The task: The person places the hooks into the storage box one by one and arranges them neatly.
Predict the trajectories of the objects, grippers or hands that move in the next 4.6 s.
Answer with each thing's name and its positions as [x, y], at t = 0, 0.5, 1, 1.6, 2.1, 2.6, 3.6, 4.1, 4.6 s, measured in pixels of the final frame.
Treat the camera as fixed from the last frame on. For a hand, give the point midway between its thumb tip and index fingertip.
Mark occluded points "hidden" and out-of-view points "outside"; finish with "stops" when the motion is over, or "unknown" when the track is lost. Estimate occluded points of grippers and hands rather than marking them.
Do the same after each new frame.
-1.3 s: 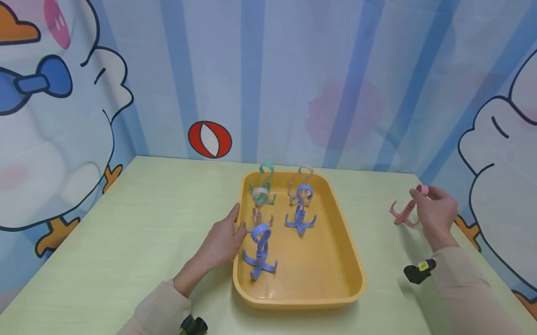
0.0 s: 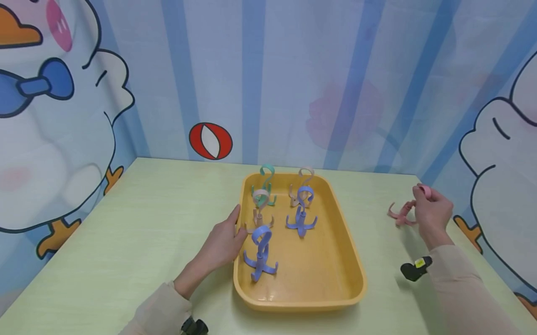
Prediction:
pink plastic four-prong hook: [406, 210] [404, 207] [397, 204] [391, 201] [384, 200] [378, 200] [368, 204] [360, 207] [349, 217]
right hand: [403, 185] [398, 181] [393, 181] [386, 175] [377, 173] [372, 174] [361, 178] [352, 182] [341, 191]

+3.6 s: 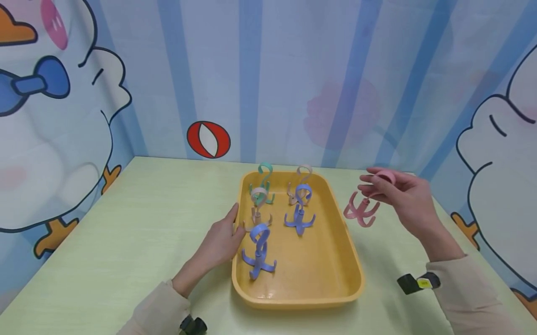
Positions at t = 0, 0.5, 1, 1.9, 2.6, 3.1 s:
pink plastic four-prong hook: [366, 202] [358, 205] [347, 214] [325, 238] [318, 248] [317, 250]
right hand: [359, 176] [350, 179] [339, 189] [316, 214] [307, 225] [306, 228]

